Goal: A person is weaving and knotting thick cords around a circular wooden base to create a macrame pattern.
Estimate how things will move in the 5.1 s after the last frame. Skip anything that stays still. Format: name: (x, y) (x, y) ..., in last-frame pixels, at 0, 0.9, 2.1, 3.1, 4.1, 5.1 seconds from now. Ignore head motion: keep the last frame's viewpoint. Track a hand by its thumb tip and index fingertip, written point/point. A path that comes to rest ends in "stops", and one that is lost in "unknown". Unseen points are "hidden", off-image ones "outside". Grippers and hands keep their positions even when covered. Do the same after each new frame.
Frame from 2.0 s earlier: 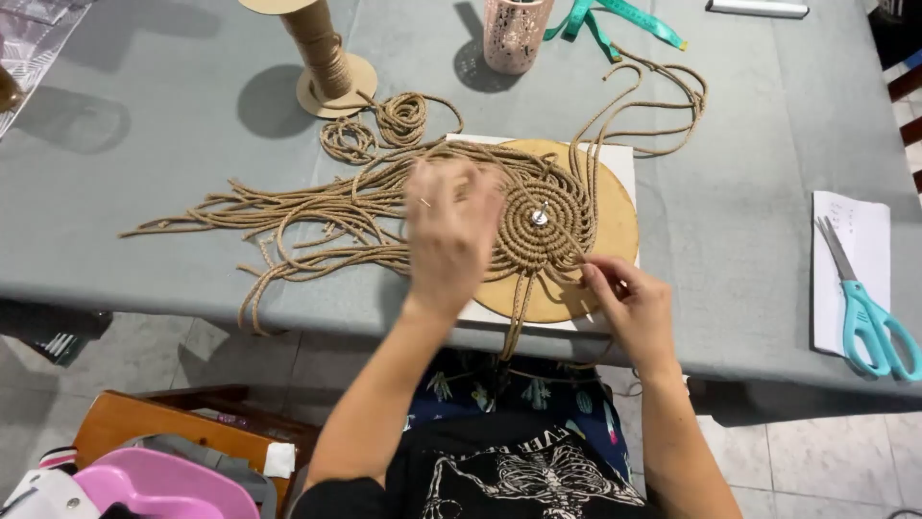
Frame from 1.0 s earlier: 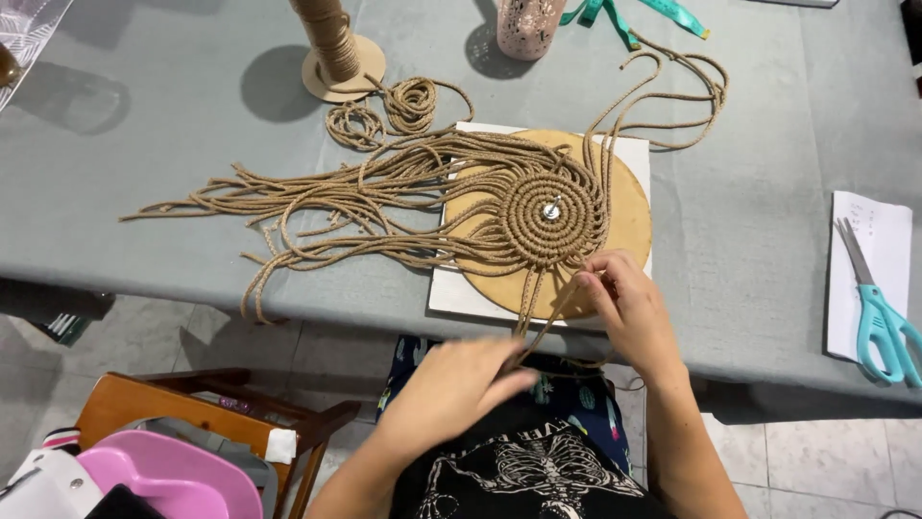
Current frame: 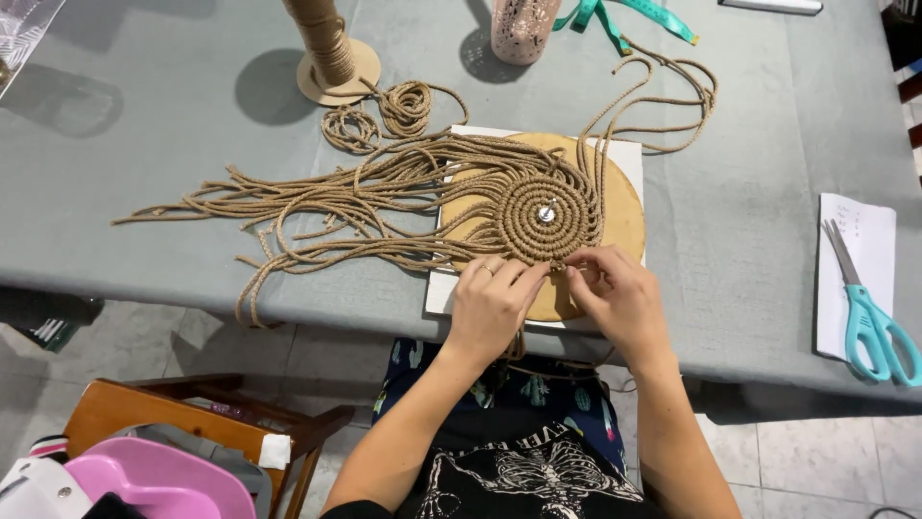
left hand: (541, 277)/(541, 271) (573, 256)/(575, 237) (537, 439)/(531, 432) (547, 280)/(539, 271) (548, 267)/(543, 255) (550, 284)/(542, 283)
right hand: (566, 272)/(565, 261) (575, 268)/(578, 254) (582, 264)/(578, 277) (569, 271)/(568, 260) (558, 273)/(562, 268) (560, 260)/(567, 257)

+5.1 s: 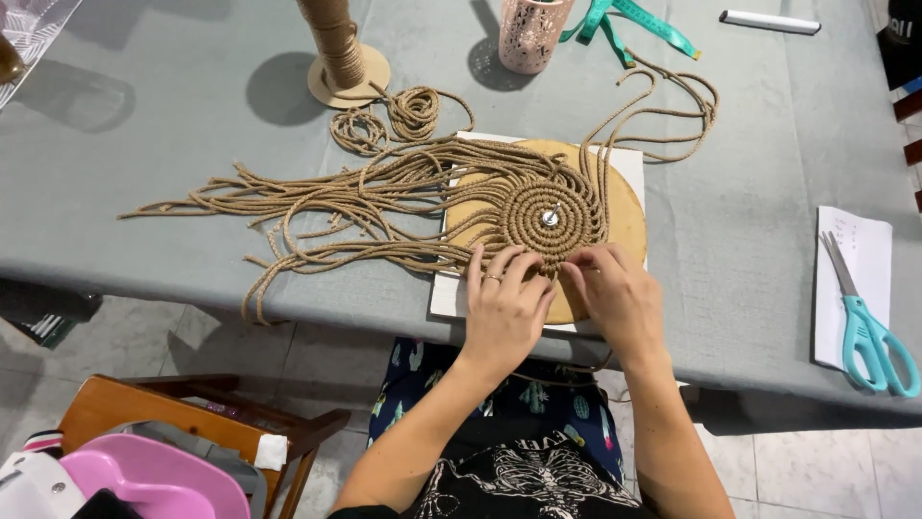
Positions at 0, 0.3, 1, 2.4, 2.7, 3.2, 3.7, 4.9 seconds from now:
left hand: (554, 289)/(546, 288) (553, 288)/(541, 285) (461, 326)/(463, 316) (505, 357)/(506, 303) (503, 320)/(509, 282) (543, 245)/(557, 196) (548, 226)/(567, 201) (559, 242)/(572, 200)
right hand: (564, 266)/(570, 263) (569, 270)/(566, 264) (574, 317)/(586, 283) (513, 268)/(563, 197) (548, 262)/(569, 196) (575, 247)/(574, 198) (558, 292)/(559, 276) (639, 477)/(633, 479)

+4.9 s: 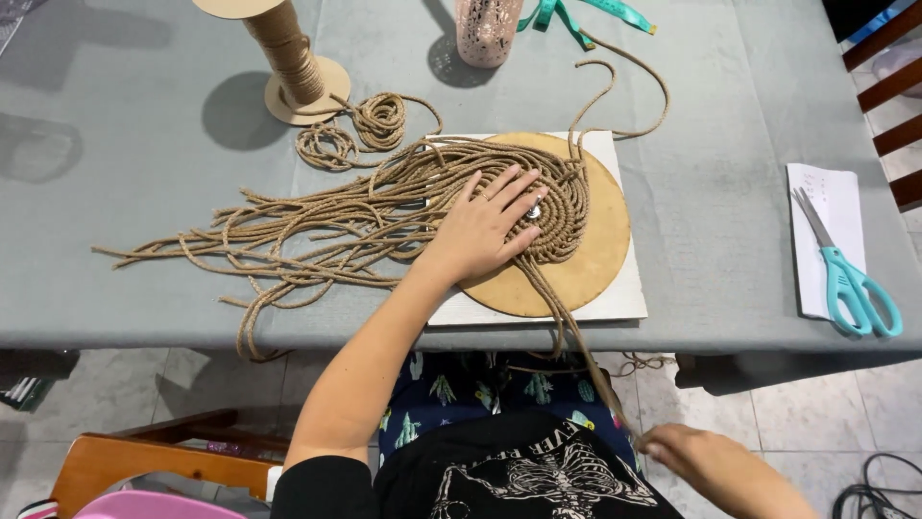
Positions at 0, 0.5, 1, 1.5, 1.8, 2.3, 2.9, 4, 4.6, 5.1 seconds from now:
right hand: (647, 449)/(642, 452) (546, 268)/(558, 257) (555, 269)/(569, 261) (709, 368)/(719, 389) (648, 408)/(659, 408) (571, 262)/(574, 241) (606, 265)/(610, 250) (604, 253)/(608, 233) (639, 249)/(638, 233) (640, 455)/(636, 449)

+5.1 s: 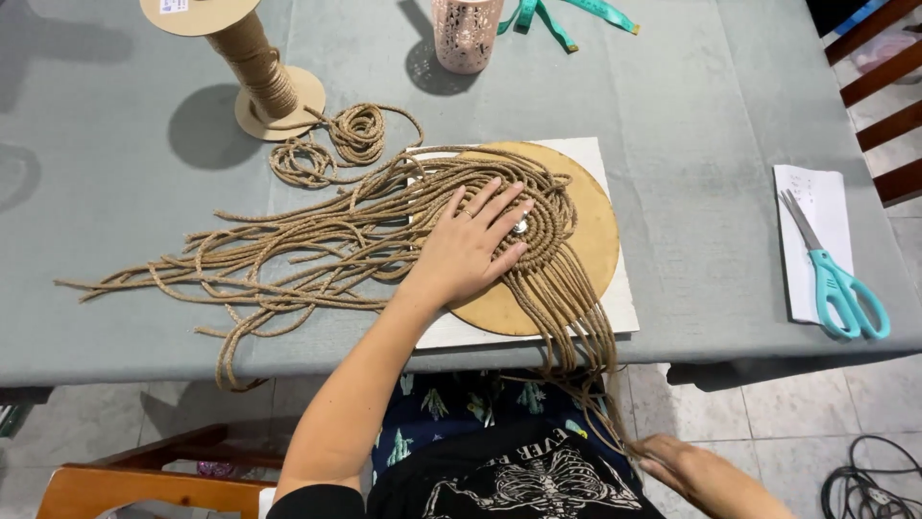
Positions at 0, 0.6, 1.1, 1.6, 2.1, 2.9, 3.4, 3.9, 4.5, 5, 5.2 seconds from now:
round tan macrame piece with loose cords: (529, 226) (524, 225) (527, 224) (517, 225) (516, 226) (515, 227) (515, 230) stops
left hand: (527, 247)/(533, 200) (523, 249)/(530, 205) (525, 245)/(531, 199) (488, 222)/(491, 182) (508, 271)/(510, 197) (485, 344)/(477, 322) (553, 405)/(558, 406) (522, 357)/(542, 336) (540, 391)/(537, 348) (522, 381)/(531, 365) (471, 342)/(479, 330)
right hand: (637, 468)/(633, 460) (570, 235)/(576, 215) (826, 309)/(801, 298) (629, 292)/(617, 232) (527, 243)/(511, 195) (540, 327)/(544, 319) (529, 360)/(556, 343) (544, 375)/(530, 372) (527, 345)/(524, 344) (539, 353)/(512, 339) (538, 336)/(531, 330)

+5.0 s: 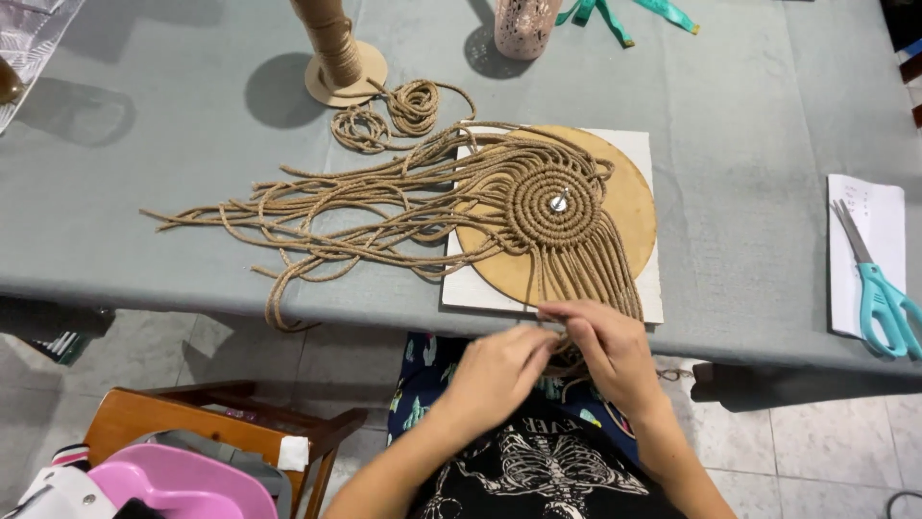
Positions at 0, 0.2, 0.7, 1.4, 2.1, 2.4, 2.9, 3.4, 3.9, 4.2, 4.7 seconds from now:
left hand: (549, 349)/(560, 337) (507, 300)/(515, 292) (557, 301)/(556, 274) (551, 316)/(547, 273) (562, 327)/(551, 274) (483, 258)/(481, 250) (537, 271)/(529, 255) (525, 262)/(529, 251) (505, 293)/(498, 294) (502, 286)/(506, 277) (556, 272)/(565, 250)
right hand: (570, 320)/(544, 308) (570, 308)/(563, 304) (578, 290)/(579, 271) (563, 299)/(563, 293) (560, 286)/(558, 286) (591, 288)/(598, 274) (564, 274)/(560, 252) (555, 261)/(554, 252) (547, 256)/(551, 255) (556, 256)/(555, 251) (568, 259)/(569, 243)

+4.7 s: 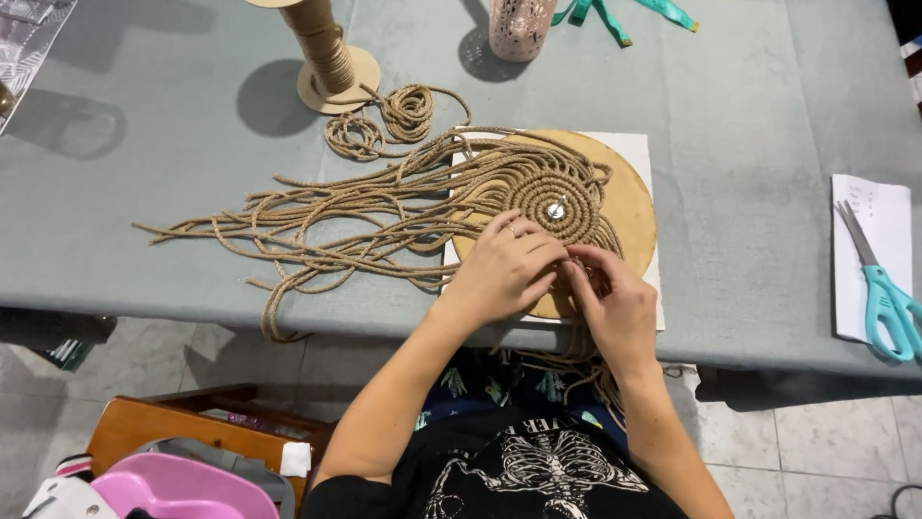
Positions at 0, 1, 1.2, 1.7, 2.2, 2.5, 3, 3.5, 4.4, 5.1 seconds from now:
left hand: (555, 277)/(563, 254) (410, 351)/(377, 380) (447, 319)/(436, 305) (479, 274)/(476, 266) (527, 271)/(520, 269) (518, 283)/(511, 272) (529, 262)/(532, 252) (533, 279)/(518, 276) (537, 271)/(526, 259) (550, 319)/(547, 286)
right hand: (566, 266)/(567, 249) (562, 271)/(564, 273) (559, 270)/(563, 270) (571, 277)/(570, 261) (552, 265)/(556, 258) (552, 262)/(560, 255) (539, 265)/(547, 267) (544, 268)/(550, 256) (564, 302)/(580, 291) (559, 291)/(565, 277)

